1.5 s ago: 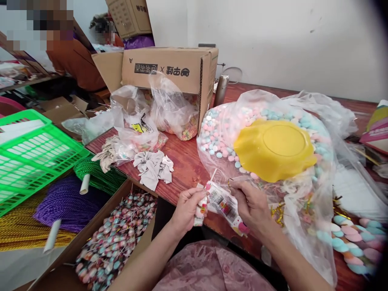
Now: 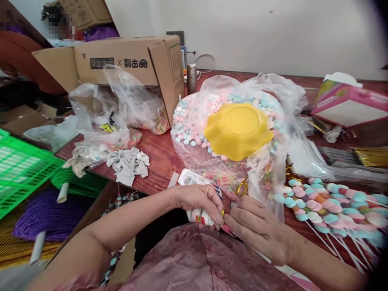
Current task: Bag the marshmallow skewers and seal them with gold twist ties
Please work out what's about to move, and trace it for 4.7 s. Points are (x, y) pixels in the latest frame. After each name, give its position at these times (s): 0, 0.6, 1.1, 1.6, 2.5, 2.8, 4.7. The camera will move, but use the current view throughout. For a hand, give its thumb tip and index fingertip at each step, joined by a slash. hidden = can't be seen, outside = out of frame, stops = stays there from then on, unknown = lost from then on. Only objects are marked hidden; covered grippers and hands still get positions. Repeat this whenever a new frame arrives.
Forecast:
bagged marshmallow skewer: (205, 217) (199, 221) (223, 174) (214, 194) hidden hidden hidden
gold twist tie: (222, 213) (211, 225) (224, 188) hidden hidden hidden hidden
left hand: (221, 223)/(220, 223) (207, 234)/(205, 231) (227, 206)/(224, 203) (219, 191)/(227, 184) (190, 198)/(199, 192) (199, 189)/(210, 184) (205, 190)/(205, 191)
right hand: (239, 229)/(222, 224) (219, 227)/(214, 231) (227, 184)/(228, 194) (223, 190)/(215, 188) (213, 211)/(210, 219) (338, 217)/(331, 214) unknown

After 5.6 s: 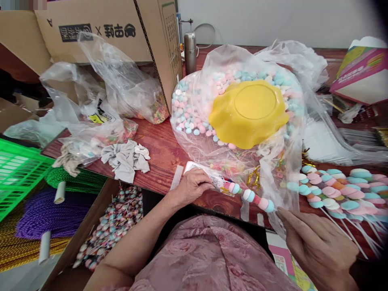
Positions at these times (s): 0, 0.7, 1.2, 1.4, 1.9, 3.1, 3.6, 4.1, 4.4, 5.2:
pastel marshmallow skewer: (249, 195) (233, 194) (231, 191) (227, 189) (228, 191) (230, 198) (228, 204) (223, 198) (227, 210) (222, 203)
clear printed candy bag: (211, 177) (212, 180) (210, 179) (209, 179) (212, 187) (219, 197) (224, 204) (219, 198) (223, 213) (219, 204)
left hand: (216, 187)/(214, 187) (216, 190)/(214, 190) (213, 187)/(217, 180) (209, 184)/(213, 183) (220, 193)/(216, 191) (244, 224)/(234, 206) (241, 223)/(238, 211) (219, 214)/(219, 205) (221, 245)/(215, 225) (227, 217)/(223, 206)
right hand: (287, 217)/(276, 210) (276, 215)/(263, 208) (269, 209)/(261, 205) (267, 207)/(257, 203) (276, 211)/(264, 207) (279, 207)/(263, 206) (252, 210)/(247, 215) (257, 196)/(249, 200) (256, 202)/(251, 203) (252, 203)/(245, 206)

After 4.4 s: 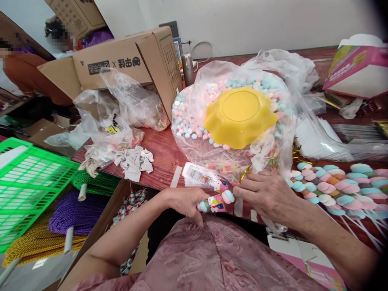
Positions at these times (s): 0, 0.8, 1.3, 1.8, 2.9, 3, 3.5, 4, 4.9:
pastel marshmallow skewer: (215, 202) (213, 198) (209, 194) (207, 198) (203, 203) (203, 204) (201, 218) (204, 211) (203, 193)
clear printed candy bag: (211, 205) (211, 199) (208, 194) (206, 198) (201, 204) (202, 204) (201, 218) (205, 211) (204, 193)
left hand: (208, 232)/(204, 216) (218, 210)/(215, 201) (217, 207)/(213, 197) (220, 212)/(214, 201) (210, 227)/(203, 212) (208, 227)/(201, 213) (203, 253)/(198, 238) (220, 244)/(209, 221) (202, 195)/(200, 191)
right hand: (240, 194)/(237, 196) (241, 197)/(235, 200) (238, 194)/(234, 201) (231, 197)/(229, 205) (232, 204)/(219, 201) (234, 206)/(221, 202) (235, 215)/(221, 208) (233, 218)/(223, 213) (232, 197)/(223, 202)

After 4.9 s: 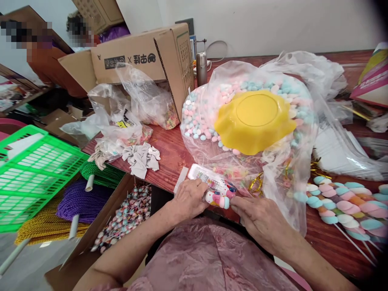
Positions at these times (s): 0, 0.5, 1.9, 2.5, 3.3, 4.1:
pastel marshmallow skewer: (209, 197) (213, 203) (218, 202) (207, 197) hidden (208, 201)
clear printed candy bag: (209, 197) (213, 203) (218, 202) (207, 197) hidden (208, 201)
left hand: (208, 199)/(205, 195) (224, 212)/(214, 203) (225, 182)/(223, 193) (225, 179)/(218, 189) unknown
right hand: (240, 206)/(230, 209) (232, 203)/(229, 210) (230, 181)/(225, 183) (234, 181)/(227, 178) (221, 196)/(212, 189) (268, 178)/(267, 185)

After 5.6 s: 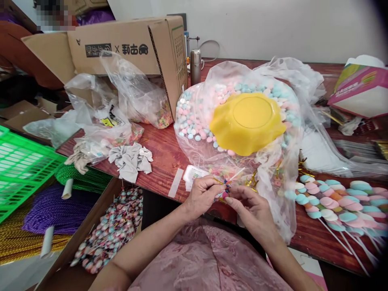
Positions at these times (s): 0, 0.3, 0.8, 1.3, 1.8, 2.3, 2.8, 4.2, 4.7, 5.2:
pastel marshmallow skewer: (217, 195) (221, 201) (215, 244) (219, 211) (234, 242) (143, 218) hidden hidden hidden hidden
clear printed candy bag: (217, 195) (221, 201) (215, 244) (219, 211) (234, 242) (143, 218) hidden hidden hidden hidden
gold twist tie: (225, 186) (234, 192) (239, 241) (230, 230) hidden hidden hidden hidden hidden hidden
clear printed candy bag: (197, 176) (197, 176) (197, 176) (197, 176) (197, 176) (197, 176) (197, 176) (212, 181) stops
left hand: (227, 185)/(225, 196) (239, 199)/(234, 208) (248, 275)/(238, 259) (232, 236)/(224, 224) (226, 201)/(223, 173) (149, 215)/(158, 214) (208, 193)/(216, 191) (211, 187)/(213, 187) (210, 185)/(207, 187) (211, 185)/(208, 188)
right hand: (229, 197)/(229, 190) (236, 202)/(239, 208) (256, 267)/(238, 262) (241, 226)/(237, 231) (218, 204)/(219, 215) (166, 219)/(162, 223) (268, 224)/(254, 218) unknown

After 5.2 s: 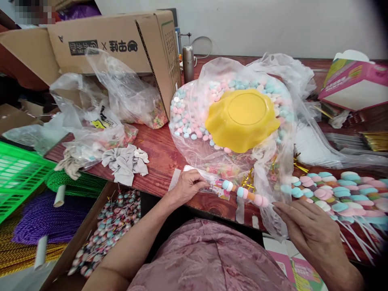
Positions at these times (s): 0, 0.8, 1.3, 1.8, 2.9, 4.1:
pastel marshmallow skewer: (241, 192) (225, 194) (222, 201) (223, 206) (220, 212) (221, 208)
clear printed candy bag: (207, 179) (208, 185) (214, 205) (223, 209) (217, 206) (231, 217)
left hand: (209, 184)/(206, 187) (211, 191)/(215, 183) (220, 217)/(211, 200) (230, 223)/(219, 212) (216, 208)/(211, 204) (235, 197)/(227, 200)
right hand: (280, 211)/(271, 207) (266, 209)/(257, 206) (267, 210)/(253, 203) (264, 212)/(246, 212) (272, 258)/(246, 242) (236, 199)/(220, 192)

